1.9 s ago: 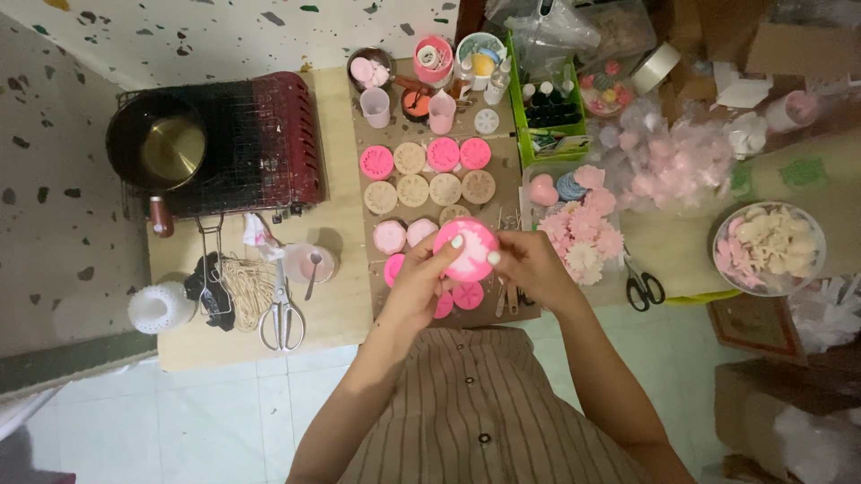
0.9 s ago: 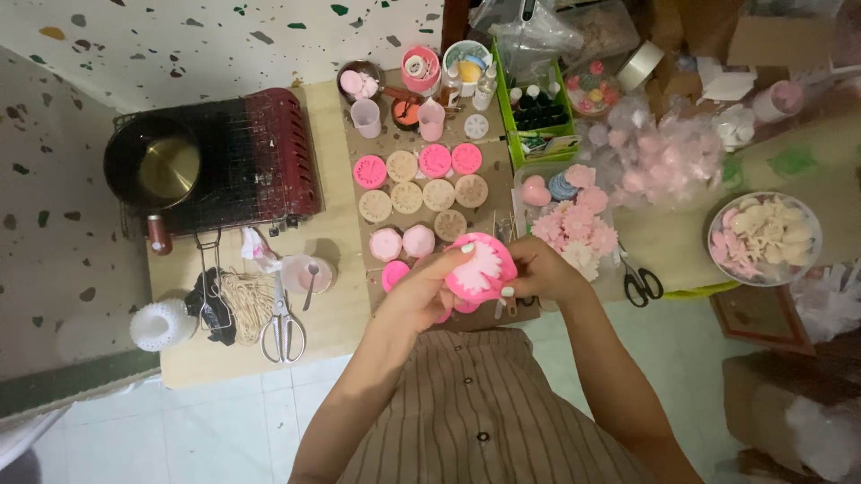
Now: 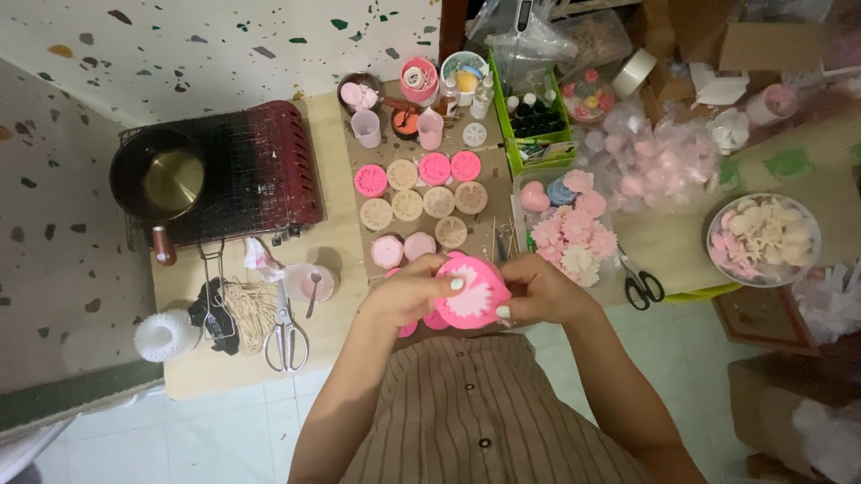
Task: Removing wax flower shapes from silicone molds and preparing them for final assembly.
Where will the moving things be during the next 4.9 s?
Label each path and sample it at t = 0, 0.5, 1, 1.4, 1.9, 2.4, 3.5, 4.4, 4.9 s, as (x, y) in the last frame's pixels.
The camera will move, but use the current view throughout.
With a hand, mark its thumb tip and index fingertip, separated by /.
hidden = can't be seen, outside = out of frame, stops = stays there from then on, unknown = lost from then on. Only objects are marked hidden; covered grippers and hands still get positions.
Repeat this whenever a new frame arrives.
round pink silicone flower mold: (471, 292) (480, 268) (485, 273) (473, 244) (487, 255) (479, 244) (485, 270) (422, 262) (348, 263)
pale pink wax flower: (470, 294) (478, 272) (483, 276) (474, 246) (483, 257) (478, 247) (481, 277) (555, 234) (532, 232)
left hand: (460, 286)/(472, 277) (480, 260)/(480, 256) (480, 263)/(488, 260) (468, 241)/(470, 236) (472, 246)/(484, 244) (476, 241)/(479, 231) (460, 262)/(473, 264) (404, 264)/(412, 261) (332, 276)/(341, 271)
right hand: (497, 309)/(493, 306) (498, 273)/(500, 274) (512, 291)/(499, 284) (525, 243)/(526, 231) (509, 272)/(504, 263) (521, 261)/(524, 222) (487, 288)/(509, 246) (580, 222)/(578, 219) (541, 224)/(536, 214)

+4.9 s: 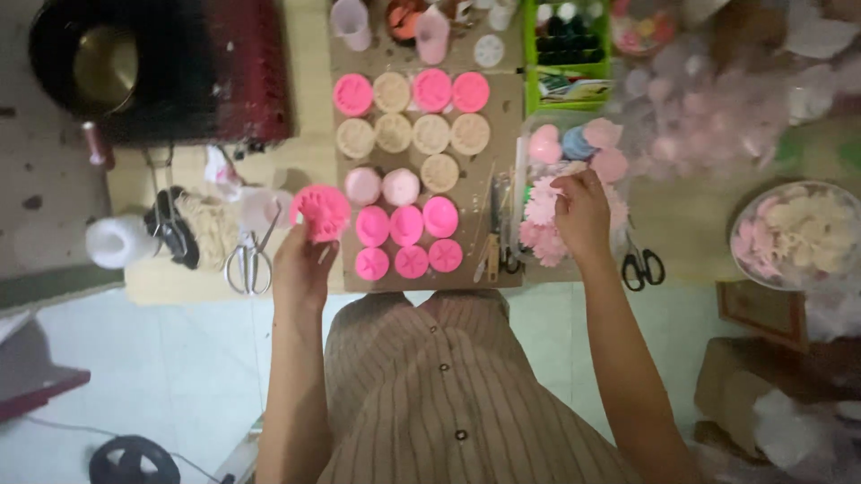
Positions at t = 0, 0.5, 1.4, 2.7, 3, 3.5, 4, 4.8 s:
round pink silicone flower mold: (320, 212) (225, 235) (214, 205) (315, 215) (327, 231) (344, 239) (366, 241) (399, 233)
left hand: (299, 226)/(311, 220) (201, 249)/(213, 240) (190, 220)/(205, 216) (320, 235)/(329, 216) (332, 254)/(344, 230) (355, 261)/(360, 242) (367, 258)/(376, 241) (389, 236)/(397, 235)
right hand: (557, 200)/(554, 188) (389, 236)/(386, 229) (355, 218)/(362, 209) (340, 227)/(332, 210) (348, 249)/(343, 236) (367, 257)/(365, 245) (385, 252)/(384, 246) (473, 223)/(480, 230)

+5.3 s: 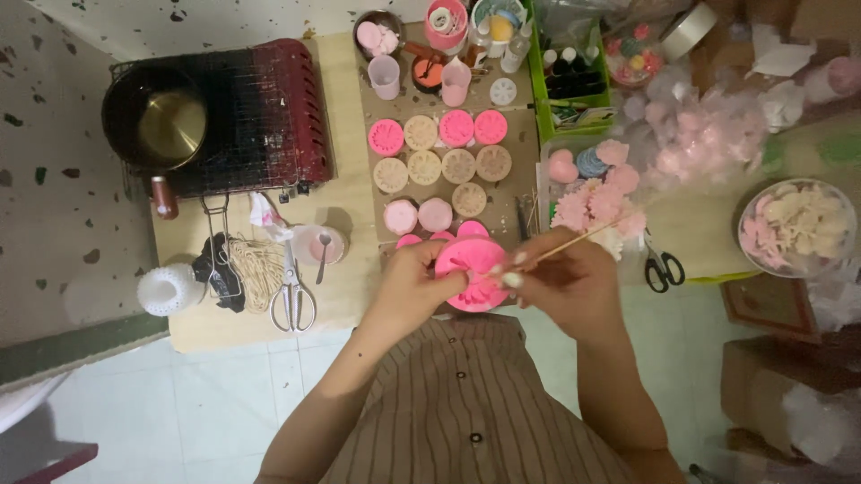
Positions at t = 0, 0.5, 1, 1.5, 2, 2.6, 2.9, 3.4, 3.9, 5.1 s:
round pink silicone flower mold: (472, 273) (470, 290) (465, 289) (463, 293) (464, 292) (462, 288) (459, 278) (469, 260) (484, 247) (468, 231)
thin wooden skewer: (572, 242) (585, 230) (580, 236) (581, 232) (582, 233) (565, 258) (561, 290) (515, 272) (494, 231) (518, 236)
left hand: (461, 277)/(466, 265) (457, 294)/(465, 292) (454, 292)/(464, 285) (452, 295)/(461, 290) (454, 294)/(464, 286) (454, 291)/(464, 284) (454, 278)/(463, 269) (456, 261)/(467, 254) (466, 252)/(475, 245) (436, 230)/(459, 227)
right hand: (513, 279)/(522, 259) (513, 275)/(520, 262) (503, 274)/(511, 261) (499, 280)/(509, 266) (503, 278)/(511, 264) (497, 284)/(503, 270) (481, 289)/(484, 275) (535, 267)/(520, 262) (493, 261)/(497, 247) (506, 258)/(512, 267)

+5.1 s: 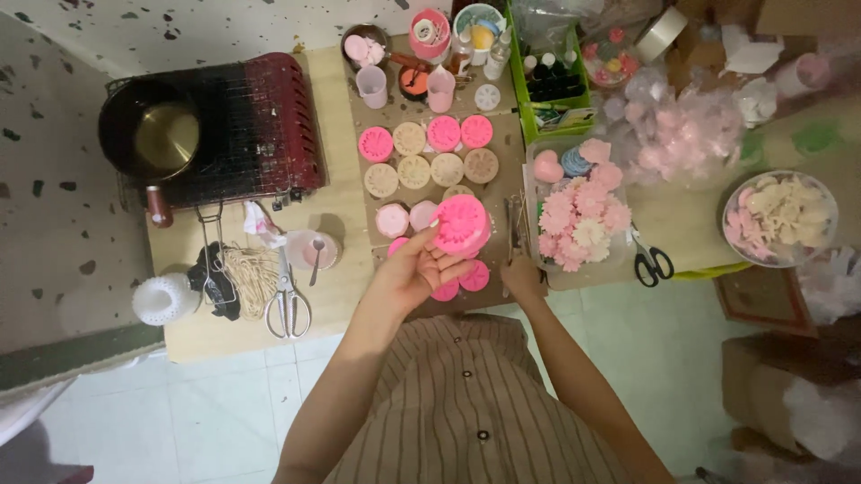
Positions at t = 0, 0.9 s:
left hand: (429, 226)/(452, 223) (455, 235)/(466, 224)
right hand: (500, 258)/(507, 267) (480, 234)/(486, 218)

